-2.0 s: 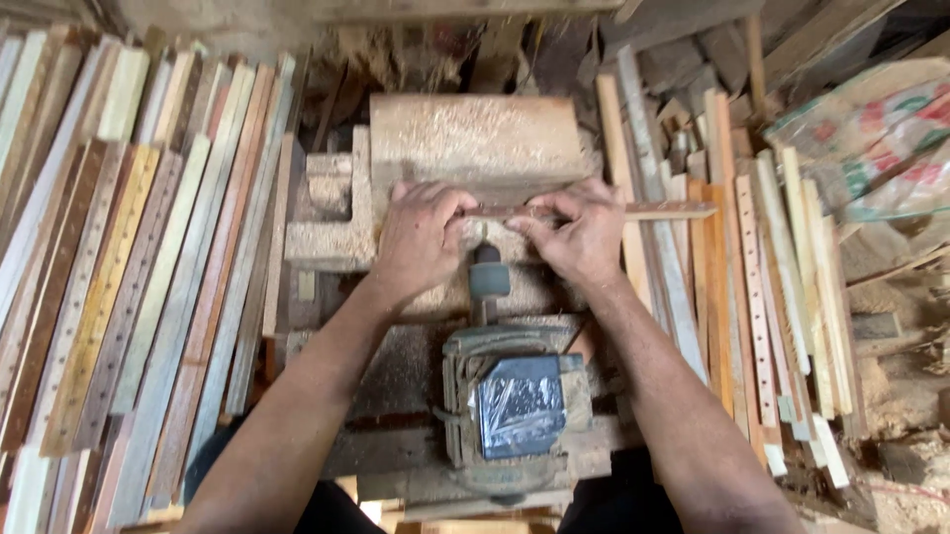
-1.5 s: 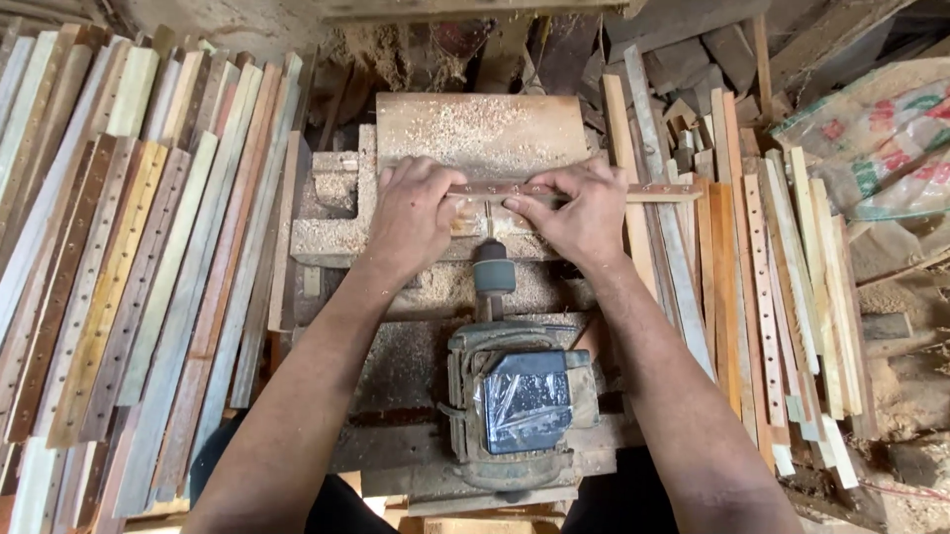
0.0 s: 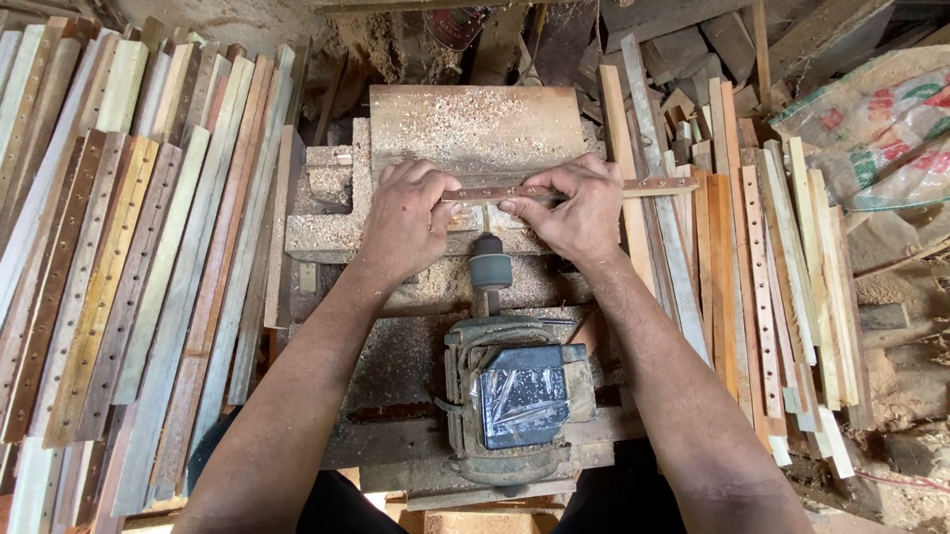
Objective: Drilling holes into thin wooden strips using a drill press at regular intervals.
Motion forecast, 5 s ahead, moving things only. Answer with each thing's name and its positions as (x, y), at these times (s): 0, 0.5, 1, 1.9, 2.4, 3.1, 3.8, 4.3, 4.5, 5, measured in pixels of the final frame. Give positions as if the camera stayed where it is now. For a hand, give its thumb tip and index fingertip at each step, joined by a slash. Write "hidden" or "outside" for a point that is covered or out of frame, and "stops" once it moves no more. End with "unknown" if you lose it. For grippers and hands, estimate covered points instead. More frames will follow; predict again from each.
reddish-brown wooden strip with pale sides: (548, 191) (539, 181) (525, 183) (524, 190) (519, 194) (506, 184) (505, 188) stops

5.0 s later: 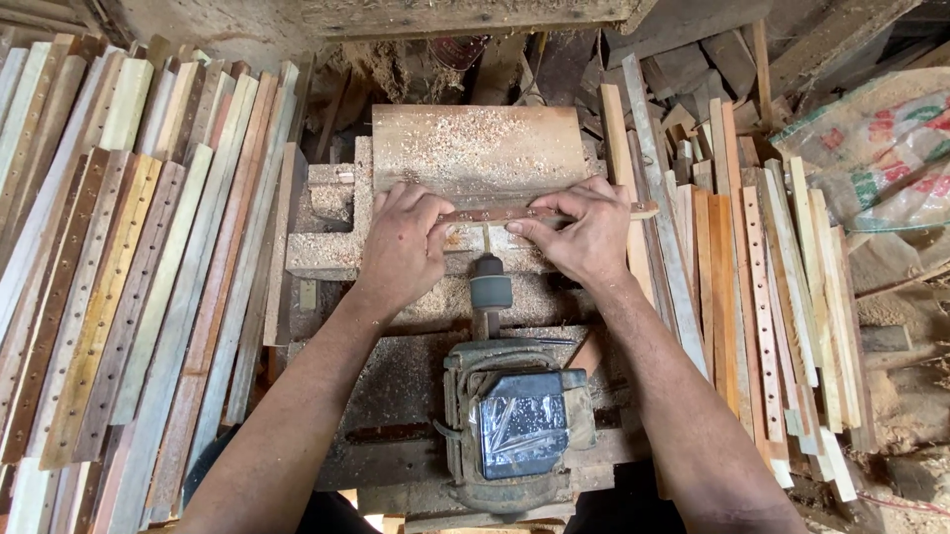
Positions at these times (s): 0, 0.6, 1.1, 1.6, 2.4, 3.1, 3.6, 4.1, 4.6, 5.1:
reddish-brown wooden strip with pale sides: (506, 214) (497, 209) (486, 202) (488, 206) (486, 213) (485, 197) (481, 204) (482, 207) stops
left hand: (446, 220)/(452, 213) (443, 223)/(446, 212) (444, 212)/(445, 200) (445, 213)/(448, 205) (442, 219)/(446, 212) (435, 216)/(440, 197) (437, 213)/(441, 206) stops
right hand: (514, 217)/(537, 211) (514, 218)/(538, 193) (513, 213)/(536, 199) (513, 213)/(535, 204) (509, 216)/(535, 209) (522, 211)/(540, 191) (519, 205)/(541, 196) (520, 209)/(541, 202) stops

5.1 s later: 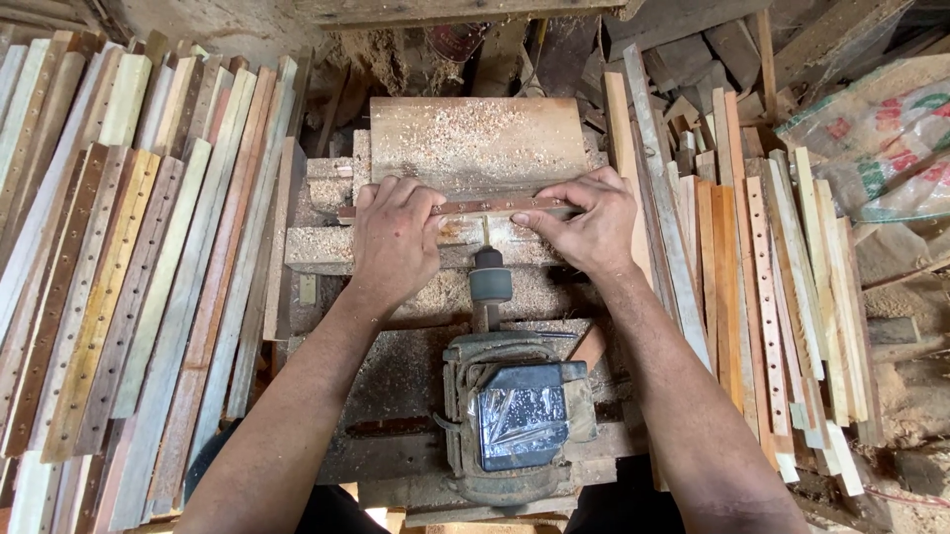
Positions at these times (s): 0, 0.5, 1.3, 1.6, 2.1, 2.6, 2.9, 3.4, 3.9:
reddish-brown wooden strip with pale sides: (481, 206) (481, 207) (465, 194) (462, 199) (459, 200) (460, 203) (461, 203) (461, 207) (456, 216)
left hand: (437, 215)/(439, 207) (440, 220)/(439, 211) (417, 203)/(426, 191) (436, 210)/(435, 198) (436, 207)/(437, 201) (438, 209)/(438, 202) (438, 212)/(438, 204) (437, 217)/(437, 209) (433, 227)/(431, 220)
right hand: (519, 205)/(541, 199) (518, 210)/(540, 200) (514, 206)/(529, 184) (510, 211)/(524, 191) (511, 205)/(529, 192) (509, 207)/(527, 196) (509, 207)/(527, 195) (510, 209)/(527, 196) (516, 226)/(531, 207)

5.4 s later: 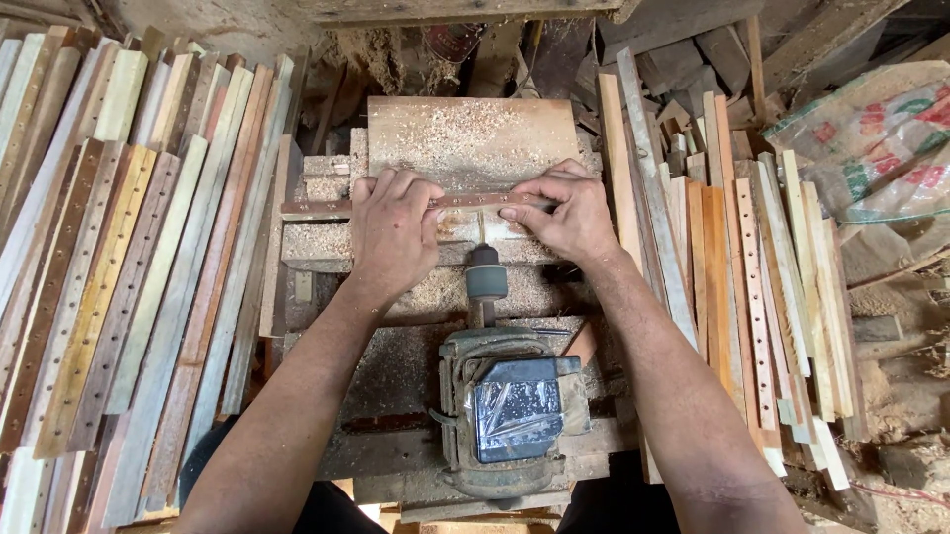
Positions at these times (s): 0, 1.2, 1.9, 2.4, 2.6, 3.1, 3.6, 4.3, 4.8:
reddish-brown wooden strip with pale sides: (432, 202) (432, 215) (407, 199) (403, 205) (403, 208) (403, 210) (403, 219) (378, 202) (375, 206)
left hand: (436, 208)/(440, 201) (433, 220)/(439, 214) (443, 204)/(444, 194) (445, 208)/(445, 201) (444, 210)/(444, 201) (443, 213)/(445, 204) (444, 227)/(441, 216) (449, 202)/(453, 193) (449, 205)/(454, 197)

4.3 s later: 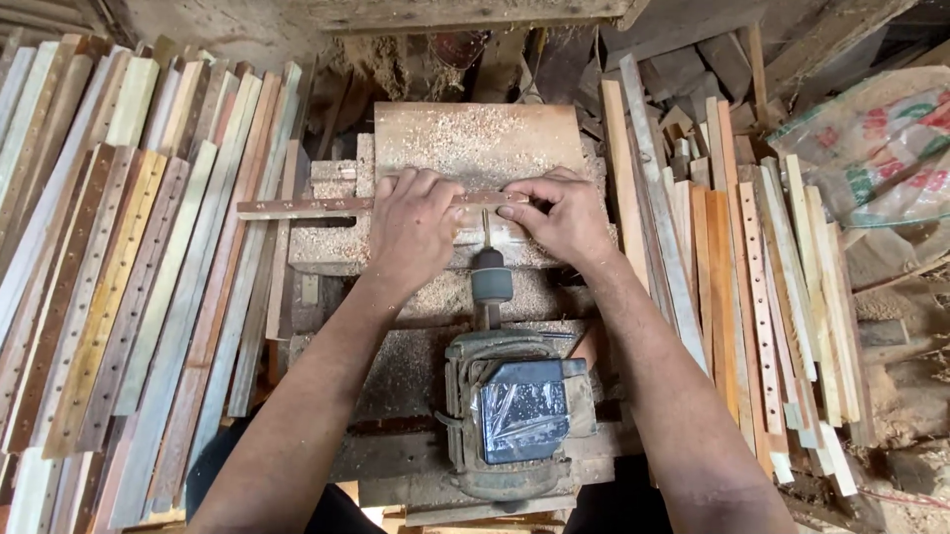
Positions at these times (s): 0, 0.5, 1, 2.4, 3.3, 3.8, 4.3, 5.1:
reddish-brown wooden strip with pale sides: (384, 205) (382, 209) (382, 211) (360, 204) (357, 210) (357, 213) (357, 221) (293, 239)
left hand: (455, 205)/(459, 197) (455, 208)/(460, 201) (458, 213)/(459, 205) (456, 210)/(459, 195) (454, 210)/(456, 202) (455, 216)/(457, 208) (454, 222)/(457, 218) (322, 252)/(304, 228)
right hand: (503, 211)/(508, 194) (504, 215)/(509, 199) (504, 216)/(509, 202) (501, 211)/(504, 191) (501, 211)/(500, 196) (500, 217)/(502, 199) (499, 231)/(500, 214) (358, 183)/(380, 192)

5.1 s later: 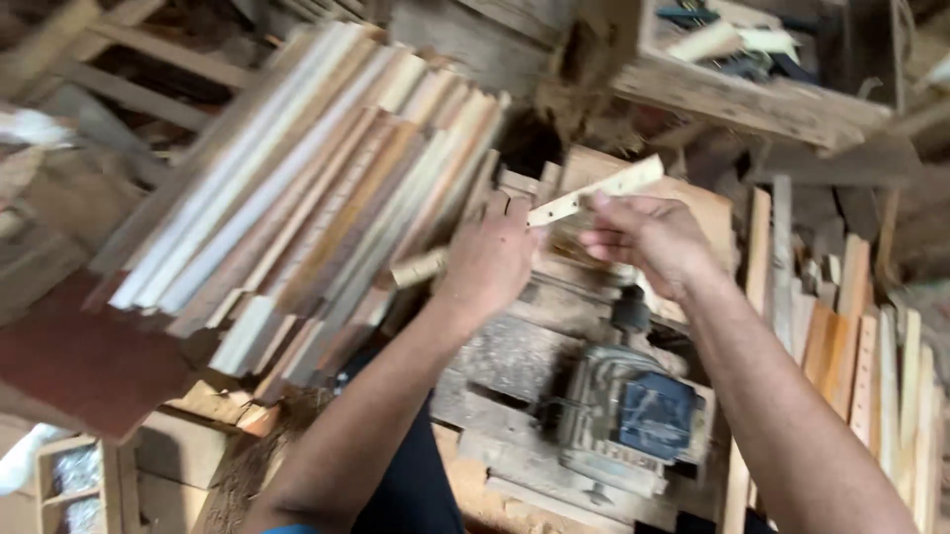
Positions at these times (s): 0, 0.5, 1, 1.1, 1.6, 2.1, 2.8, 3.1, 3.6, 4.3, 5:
reddish-brown wooden strip with pale sides: (527, 221) (325, 218) (337, 211) stops
pale whitish wooden strip: (885, 415) (885, 415) (885, 415) (885, 415) (885, 415) (890, 434) (728, 278) (662, 247) (693, 248) (664, 256) (698, 270)
left hand: (534, 238)/(527, 216) (320, 257)/(298, 245) (458, 241)/(446, 223) (556, 258)/(552, 230) (842, 425)/(847, 396) (842, 465)/(850, 438) (737, 294)/(752, 278) (674, 267)/(684, 251) (657, 256)/(663, 256) (596, 241)/(609, 227) (621, 249)/(633, 238)
right hand: (591, 199)/(592, 211) (367, 155)/(377, 161) (499, 220)/(501, 216) (595, 242)/(595, 237) (866, 413)/(865, 407) (886, 464)/(892, 479) (851, 339)/(839, 340) (797, 276)/(785, 277) (807, 240)/(786, 261) (714, 265)/(723, 272) (667, 262)/(681, 252)

